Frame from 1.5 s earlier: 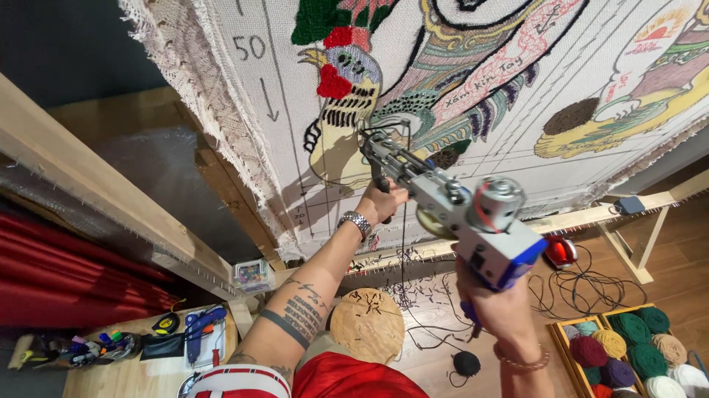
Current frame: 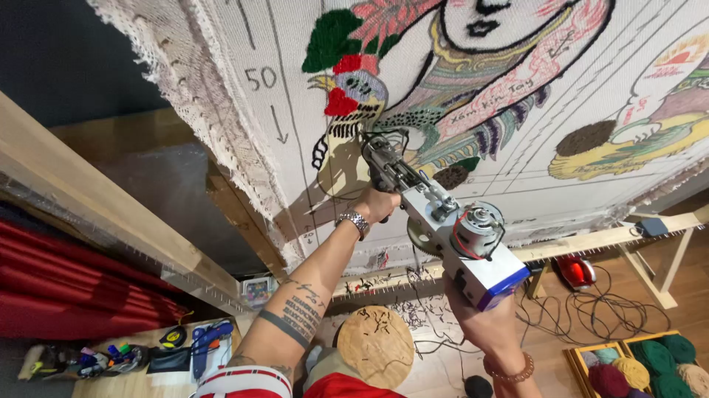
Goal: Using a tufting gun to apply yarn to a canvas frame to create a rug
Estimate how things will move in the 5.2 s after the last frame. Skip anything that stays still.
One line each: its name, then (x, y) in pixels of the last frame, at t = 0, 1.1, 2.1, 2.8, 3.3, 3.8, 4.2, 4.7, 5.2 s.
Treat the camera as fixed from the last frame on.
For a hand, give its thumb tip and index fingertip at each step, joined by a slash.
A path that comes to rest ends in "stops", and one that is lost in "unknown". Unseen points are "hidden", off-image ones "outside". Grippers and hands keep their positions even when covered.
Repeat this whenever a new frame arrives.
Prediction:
silver and blue tufting gun: (449, 230) (458, 224) (481, 231) (537, 262) (514, 262) (500, 246) (460, 223) (446, 218) (456, 216)
left hand: (397, 197)/(390, 203) (402, 190)/(392, 185) (416, 200)/(411, 190) (466, 239)/(461, 244) (448, 237)/(449, 247) (441, 226)/(441, 231) (412, 205)/(408, 214) (396, 196)/(398, 199) (405, 195)/(381, 192)
right hand: (446, 279)/(456, 255) (440, 271)/(439, 272) (464, 280)/(461, 274) (539, 327)/(529, 316) (519, 320)/(516, 308) (506, 301)/(503, 291) (474, 282)/(487, 242) (465, 278)/(471, 257) (466, 273)/(477, 250)

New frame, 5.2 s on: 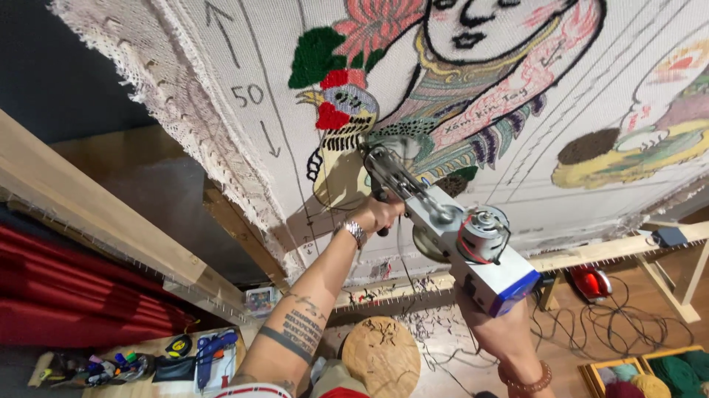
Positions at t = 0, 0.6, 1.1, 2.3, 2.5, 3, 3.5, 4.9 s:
silver and blue tufting gun: (452, 229) (464, 234) (465, 232) (521, 269) (552, 282) (588, 313) (631, 330) (491, 331)
left hand: (403, 206)/(380, 204) (409, 206)/(390, 216) (406, 203)/(377, 202) (441, 236)/(423, 244) (456, 249)/(451, 259) (404, 220)/(407, 213) (387, 185)/(385, 187) (419, 309)/(412, 297)
right hand: (458, 289)/(470, 265) (457, 288)/(453, 272) (450, 288)/(444, 274) (524, 338)/(510, 325) (549, 354)/(529, 348) (591, 390)/(578, 379) outside/(599, 374) outside

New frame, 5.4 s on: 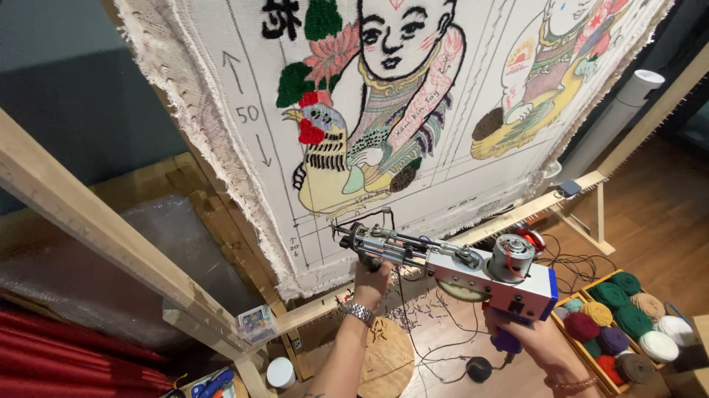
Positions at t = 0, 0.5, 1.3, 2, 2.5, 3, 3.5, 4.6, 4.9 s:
silver and blue tufting gun: (465, 273) (479, 258) (525, 244) (537, 246) (538, 245) (530, 243) stops
left hand: (386, 264)/(385, 269) (411, 257)/(404, 269) (474, 258)/(468, 271) (481, 260)/(469, 261) (487, 258)/(470, 261) (480, 257)/(469, 260) (479, 256)/(463, 261) (481, 260)/(466, 263) (484, 260)/(467, 264)
right hand: (490, 314)/(491, 319) (504, 299)/(504, 303) (561, 280)/(565, 280) (577, 287)/(578, 290) (576, 287)/(572, 287) (571, 285)/(555, 278) stops

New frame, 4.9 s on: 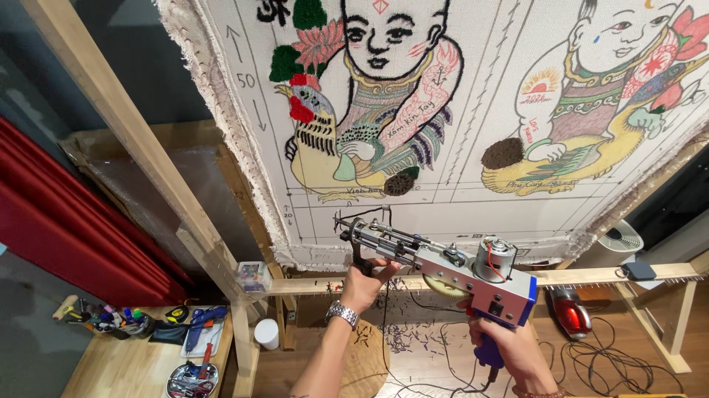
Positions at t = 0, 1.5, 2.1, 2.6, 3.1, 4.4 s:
left hand: (399, 265)/(393, 269) (382, 274)/(374, 268) (381, 275)/(377, 269) (395, 265)/(387, 265) (407, 258)/(401, 260) (399, 259)/(399, 257)
right hand: (475, 322)/(468, 313) (461, 324)/(460, 329) (459, 323)/(447, 315) (477, 315)/(461, 303) (486, 311)/(493, 325) (487, 316)/(494, 323)

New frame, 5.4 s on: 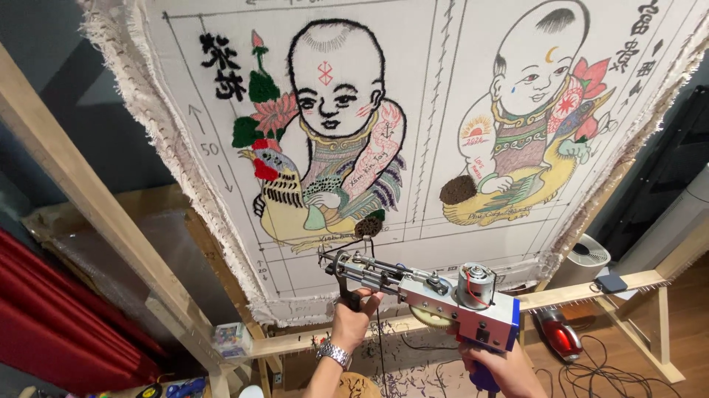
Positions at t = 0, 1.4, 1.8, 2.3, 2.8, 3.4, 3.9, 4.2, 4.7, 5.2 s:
silver and blue tufting gun: (434, 301) (431, 292) (435, 288) (428, 271) (390, 262) (367, 290) (344, 280) (340, 281) (339, 287) (338, 291)
left hand: (380, 295)/(375, 296) (374, 295)/(373, 299) (378, 289)/(378, 296) (366, 276)/(369, 272) (337, 267)/(338, 268) (317, 277)/(328, 277) (296, 269)/(307, 271) (295, 270)/(306, 271) (293, 274)/(304, 275) (290, 276)/(304, 278)
right hand: (465, 350)/(467, 352) (453, 339)/(445, 334) (456, 337)/(463, 342) (439, 318)/(447, 336) (387, 301)/(392, 302) (358, 325)/(359, 325) (333, 318)/(338, 316) (326, 320)/(336, 312) (323, 328)/(334, 321) (325, 331)/(335, 324)

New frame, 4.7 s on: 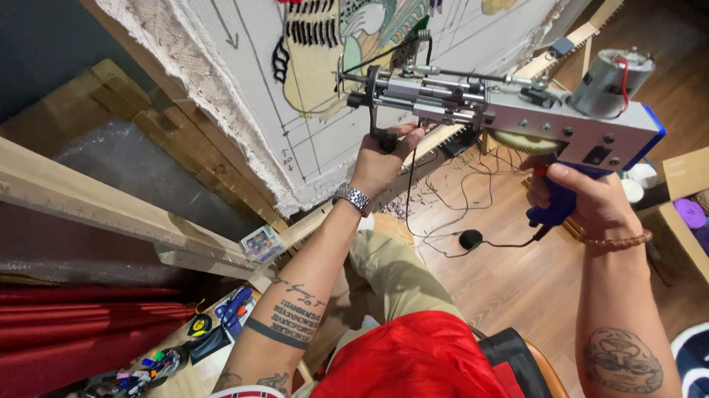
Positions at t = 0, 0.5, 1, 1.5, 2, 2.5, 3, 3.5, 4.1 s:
silver and blue tufting gun: (527, 119) (532, 124) (547, 118) (596, 56) outside outside outside outside outside
left hand: (421, 134)/(421, 133) (427, 138)/(424, 136) (443, 134)/(438, 133) (480, 78)/(470, 84) outside outside outside outside outside
right hand: (552, 170)/(533, 160) (561, 172)/(539, 162) (579, 165)/(556, 162) (624, 104)/(610, 105) outside outside outside outside outside

